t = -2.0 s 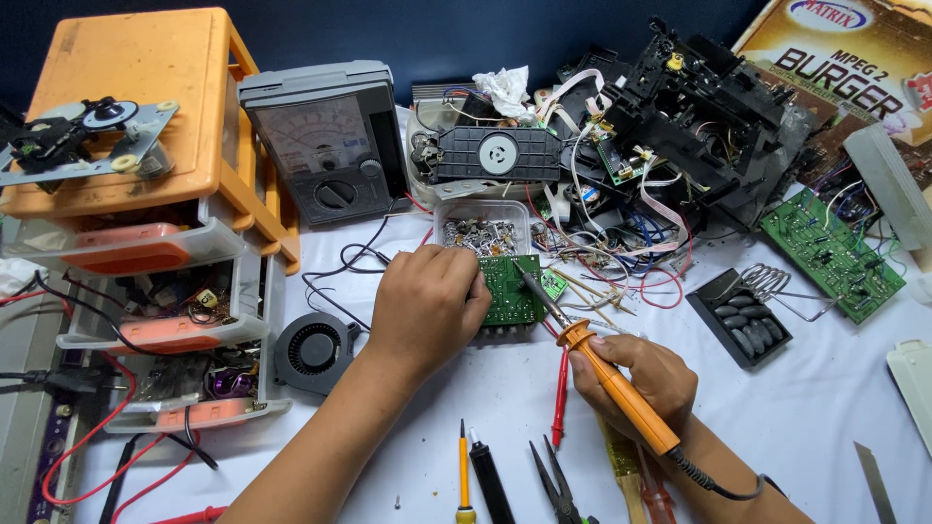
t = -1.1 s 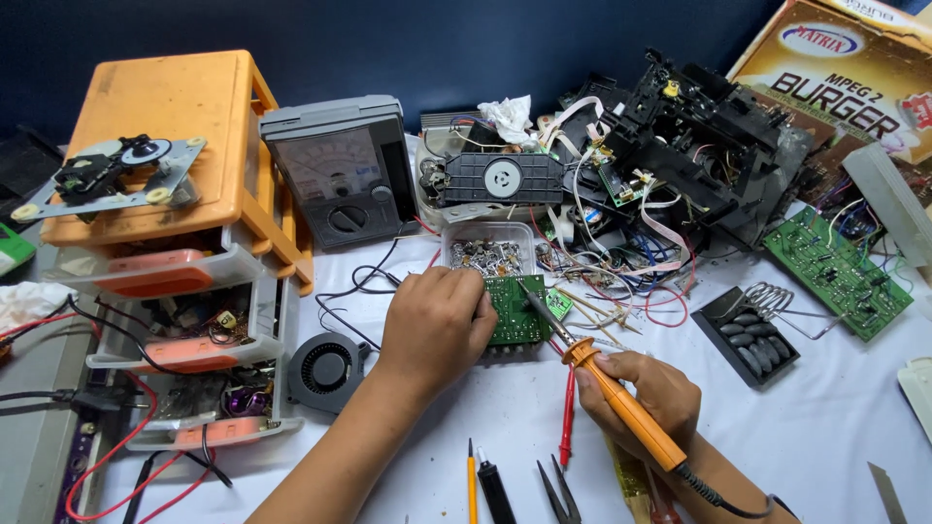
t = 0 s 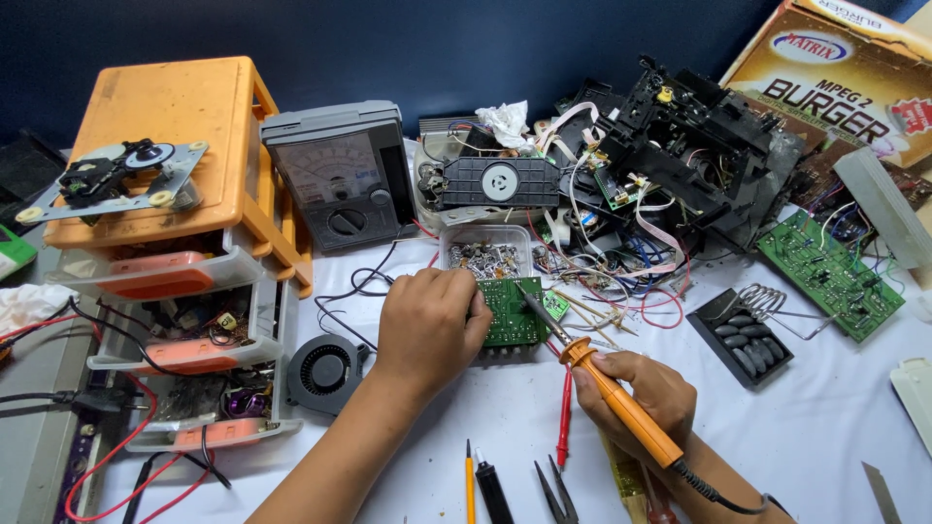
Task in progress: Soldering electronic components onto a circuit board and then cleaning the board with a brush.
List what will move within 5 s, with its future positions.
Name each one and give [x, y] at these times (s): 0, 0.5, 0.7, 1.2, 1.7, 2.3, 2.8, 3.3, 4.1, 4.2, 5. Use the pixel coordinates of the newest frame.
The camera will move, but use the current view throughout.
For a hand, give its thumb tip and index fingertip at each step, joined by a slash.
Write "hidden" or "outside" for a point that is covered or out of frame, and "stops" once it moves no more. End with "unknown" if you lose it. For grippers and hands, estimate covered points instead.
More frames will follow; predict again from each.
orange-handled soldering iron: [604, 386] [621, 384] [626, 378] [636, 355] [632, 343] [636, 348] [626, 352] [640, 349] [621, 354] stops
right hand: [579, 375]/[601, 365] [597, 371]/[615, 361] [603, 367]/[619, 357] [606, 347]/[615, 335] [608, 337]/[611, 322] [615, 343]/[617, 332] [604, 343]/[607, 333] [621, 340]/[626, 336] [597, 348]/[605, 338] stops

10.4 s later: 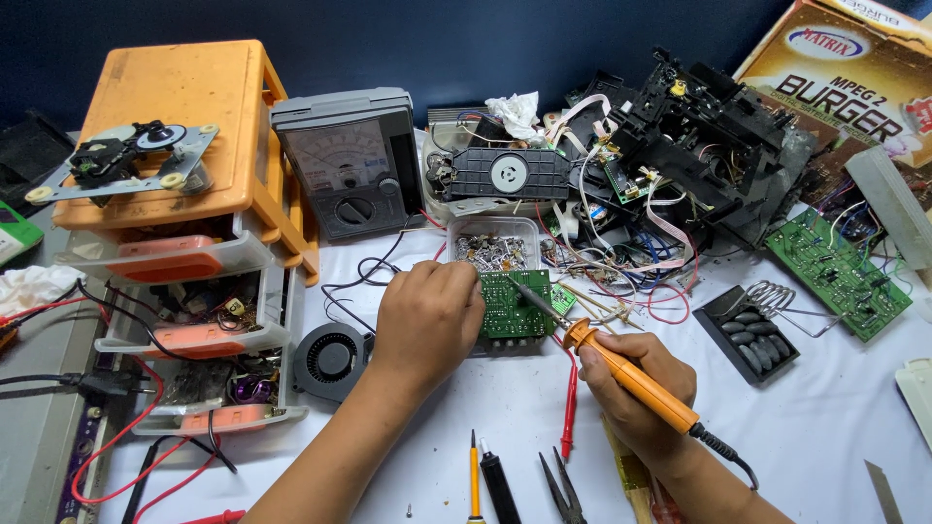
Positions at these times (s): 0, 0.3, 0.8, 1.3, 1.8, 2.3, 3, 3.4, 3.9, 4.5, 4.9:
orange-handled soldering iron: [612, 362] [609, 363] [605, 369] [605, 372] [603, 370] [604, 370] [747, 300] [783, 265] [649, 332] [648, 358] [646, 357]
left hand: [469, 286]/[462, 296] [471, 286]/[465, 293] [473, 283]/[466, 292] [471, 283]/[464, 289] [470, 285]/[464, 292] [469, 286]/[463, 293] [462, 280]/[457, 282] [455, 278]/[454, 278] [454, 283]/[459, 279] [470, 298]/[468, 300] [474, 305]/[471, 303]
right hand: [591, 350]/[602, 341] [587, 352]/[601, 340] [578, 356]/[598, 343] [578, 359]/[596, 346] [578, 359]/[595, 346] [579, 359]/[596, 346] [727, 287]/[741, 282] [762, 246]/[775, 247] [631, 320]/[629, 312] [626, 351]/[628, 340] [624, 349]/[626, 339]

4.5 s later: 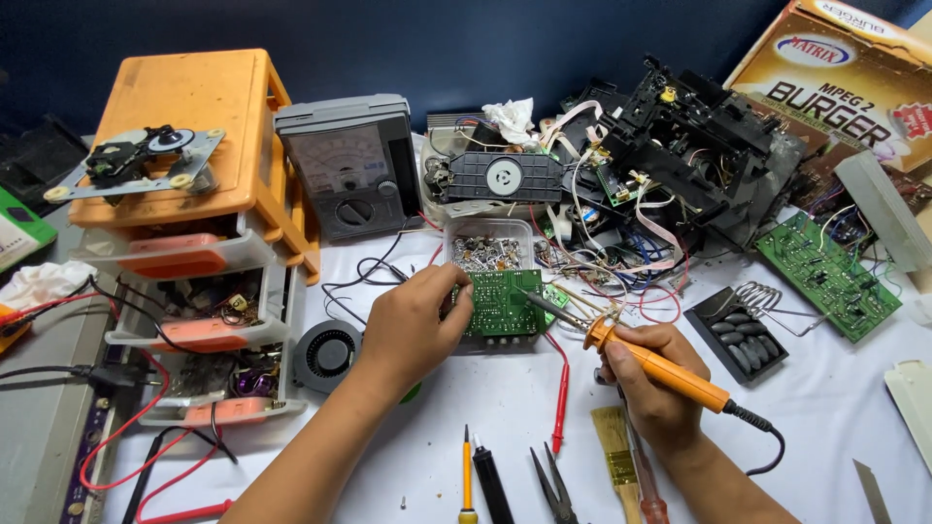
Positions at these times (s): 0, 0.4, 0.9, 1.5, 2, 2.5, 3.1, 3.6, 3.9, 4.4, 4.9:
orange-handled soldering iron: [636, 355] [635, 354] [632, 355] [626, 354] [623, 356] [623, 358] [621, 357] [635, 349] [622, 336] [604, 348] [600, 349]
left hand: [464, 295]/[462, 298] [468, 303]/[466, 301] [470, 301]/[468, 299] [470, 300]/[467, 298] [468, 299]/[466, 299] [469, 298]/[467, 299] [460, 294]/[456, 290] [440, 280]/[437, 287] [442, 286]/[434, 291] [453, 289]/[447, 292] [456, 291]/[450, 293]
right hand: [615, 348]/[618, 338] [614, 346]/[616, 337] [611, 347]/[615, 337] [603, 348]/[607, 335] [601, 350]/[604, 338] [600, 352]/[605, 338] [599, 352]/[603, 339] [613, 340]/[620, 331] [598, 326]/[600, 321] [583, 340]/[588, 329] [580, 343]/[584, 331]

